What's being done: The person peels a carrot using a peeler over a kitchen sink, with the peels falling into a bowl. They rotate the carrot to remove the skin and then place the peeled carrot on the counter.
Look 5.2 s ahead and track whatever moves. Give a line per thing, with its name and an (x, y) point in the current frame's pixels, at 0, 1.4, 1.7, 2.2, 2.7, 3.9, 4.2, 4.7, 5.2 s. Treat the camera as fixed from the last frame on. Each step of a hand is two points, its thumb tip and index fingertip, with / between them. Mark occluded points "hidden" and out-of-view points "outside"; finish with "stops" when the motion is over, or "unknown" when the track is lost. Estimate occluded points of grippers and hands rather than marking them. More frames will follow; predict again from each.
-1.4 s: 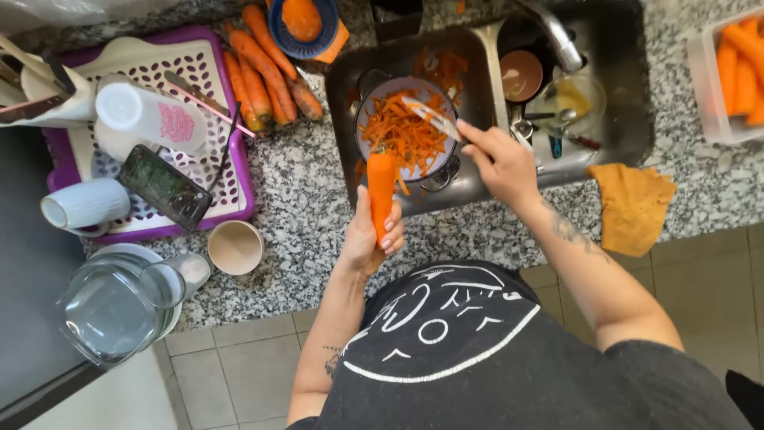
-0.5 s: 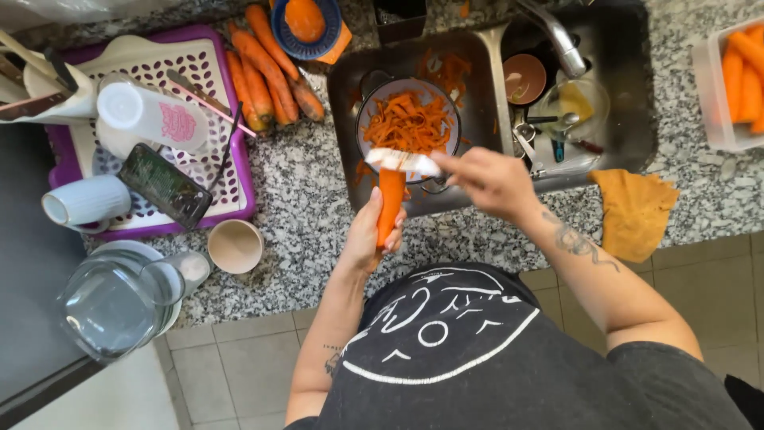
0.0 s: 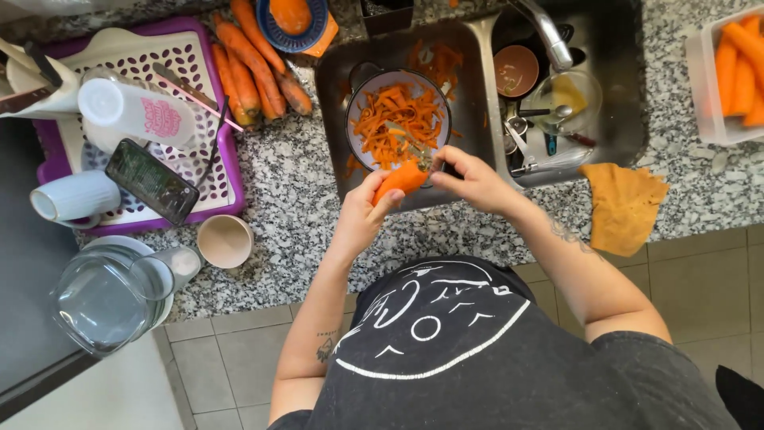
thick peeled carrot: (401, 182) (395, 156) (400, 163) (648, 99) (757, 108) (730, 27) stops
metal peeler with black handle: (420, 150) hidden hidden (667, 149) (757, 127) (469, 119) (454, 131) (497, 137) (451, 185)
long tapered carrot: (253, 62) (253, 62) (253, 62) (253, 62) (253, 62) hidden hidden (383, 180) (392, 194)
left hand: (405, 191)/(403, 177) (413, 150)/(386, 153) (418, 174)/(399, 156) (391, 174)/(392, 145) (381, 193)/(371, 178) unknown
right hand: (429, 177)/(429, 170) (417, 127)/(427, 160) (415, 148)/(416, 140) (728, 113)/(703, 118) (751, 114)/outside (467, 143)/(480, 125) (460, 154)/(466, 136) (493, 161)/(501, 134) (459, 219)/(457, 183)

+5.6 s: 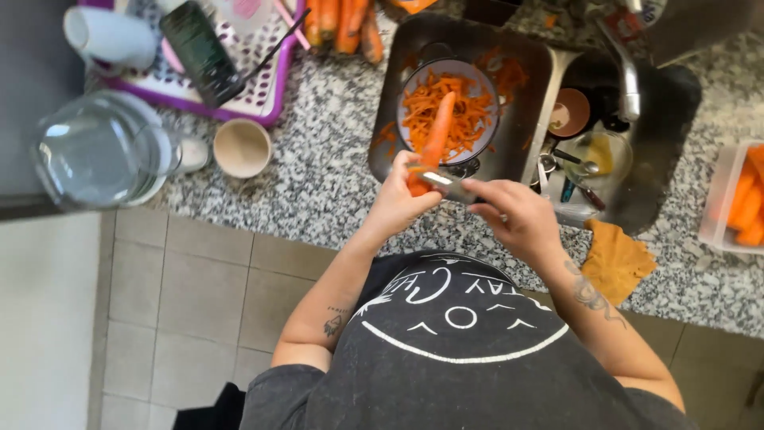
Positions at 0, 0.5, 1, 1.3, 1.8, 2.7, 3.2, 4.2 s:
metal peeler with black handle: (448, 185) (491, 107) (499, 96) (460, 122) (502, 90) (479, 106) (500, 84) (440, 135)
long tapered carrot: (434, 143) (423, 135) (425, 140) (424, 135) (417, 136) stops
left hand: (438, 200)/(421, 163) (435, 172)/(420, 157) (433, 175)/(419, 162) (434, 155)/(427, 146) (427, 162)/(417, 149) (418, 150)/(416, 144) (418, 159)/(409, 146) (420, 164)/(415, 146)
right hand: (468, 208)/(466, 183) (510, 137)/(509, 120) (515, 117)/(511, 106) (481, 149)/(476, 135) (514, 114)/(511, 103) (491, 134)/(491, 121) (511, 111)/(511, 104) (460, 159)/(451, 145)

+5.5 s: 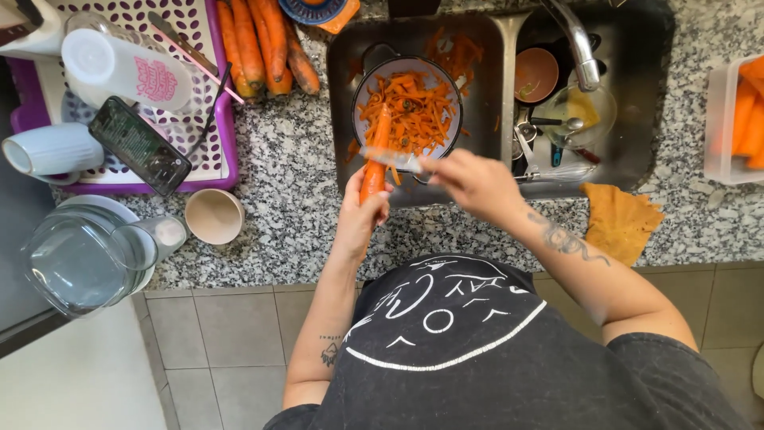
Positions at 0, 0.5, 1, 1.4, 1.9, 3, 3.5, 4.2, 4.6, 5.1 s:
metal peeler with black handle: (406, 162) (450, 85) (415, 133) (442, 104) (444, 102) (401, 170) (432, 114) (424, 125) (416, 123) (425, 125)
long tapered carrot: (377, 154) (380, 167) (382, 169) (382, 158) (384, 171) (381, 166) (383, 167) (402, 179) (400, 181) (378, 163)
left hand: (385, 191)/(372, 165) (384, 202)/(377, 181) (384, 199)/(381, 182) (381, 193)/(377, 170) (386, 201)/(376, 183) (374, 181)/(376, 167) (382, 193)/(375, 169) (398, 204)/(394, 172) (397, 203)/(394, 172) (379, 182)/(337, 145)
right hand: (431, 179)/(420, 170) (471, 106)/(469, 98) (441, 150)/(436, 142) (464, 126)/(460, 116) (466, 119)/(461, 110) (429, 187)/(418, 169) (455, 136)/(446, 122) (432, 150)/(434, 142) (427, 140)/(433, 160) (442, 133)/(435, 151)

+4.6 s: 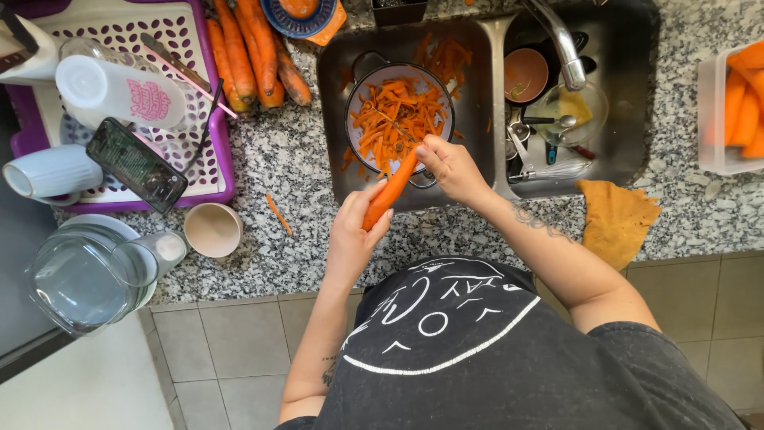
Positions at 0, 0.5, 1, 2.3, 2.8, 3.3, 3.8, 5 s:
metal peeler with black handle: (406, 131) (415, 132) (421, 134) (388, 155) (408, 134) (426, 91) (432, 85) (393, 168)
long tapered carrot: (393, 189) (370, 173) (338, 170) (366, 175) (365, 183) (371, 188) (378, 188) (378, 195)
left hand: (390, 211)/(385, 181) (371, 192)/(328, 157) (321, 159)/(332, 137) (377, 190)/(372, 164) (369, 191)/(371, 172) (375, 197)/(376, 172) (382, 196)/(389, 181) (383, 201)/(384, 178)
right hand: (418, 147)/(425, 166) (432, 139)/(426, 157) (439, 159)/(434, 134) (416, 168)/(405, 152) (441, 154)/(430, 138) (454, 114)/(446, 97) (461, 107)/(452, 89) (426, 179)/(410, 166)

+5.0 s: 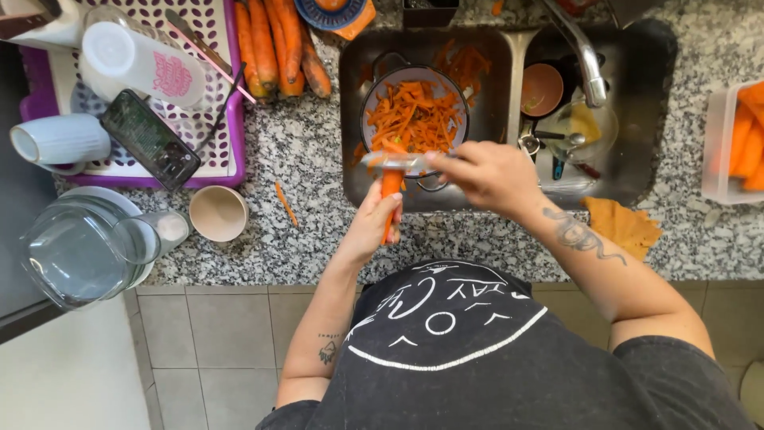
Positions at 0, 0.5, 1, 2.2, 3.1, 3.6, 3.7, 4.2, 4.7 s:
metal peeler with black handle: (409, 162) (426, 135) (434, 125) (445, 106) (444, 106) (433, 128) (412, 149) (430, 126) (449, 103)
long tapered carrot: (392, 189) (393, 177) stops
right hand: (441, 176)/(428, 162) (455, 158)/(446, 137) (463, 146)/(456, 129) (473, 127)/(465, 108) (472, 130)/(467, 109) (463, 148)/(453, 129) (445, 164)/(432, 149) (460, 145)/(445, 128) (478, 127)/(468, 111)

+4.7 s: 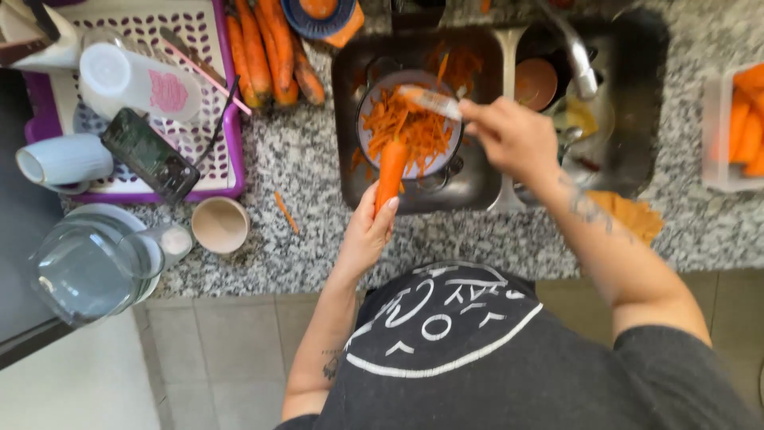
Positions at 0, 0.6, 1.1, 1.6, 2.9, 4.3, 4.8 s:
metal peeler with black handle: (441, 105) (402, 186) (406, 156) (430, 115) (408, 147) (399, 171) (402, 151)
left hand: (395, 200)/(391, 176) (391, 194)/(384, 164) (396, 200)/(385, 166) (393, 200)/(382, 161) (390, 207)/(383, 163) (369, 182)/(378, 158) (377, 184)/(384, 155)
right hand: (471, 127)/(460, 111) (435, 197)/(420, 184) (438, 171)/(422, 155) (458, 135)/(446, 118) (442, 160)/(428, 145) (431, 188)/(418, 169) (435, 170)/(421, 153)

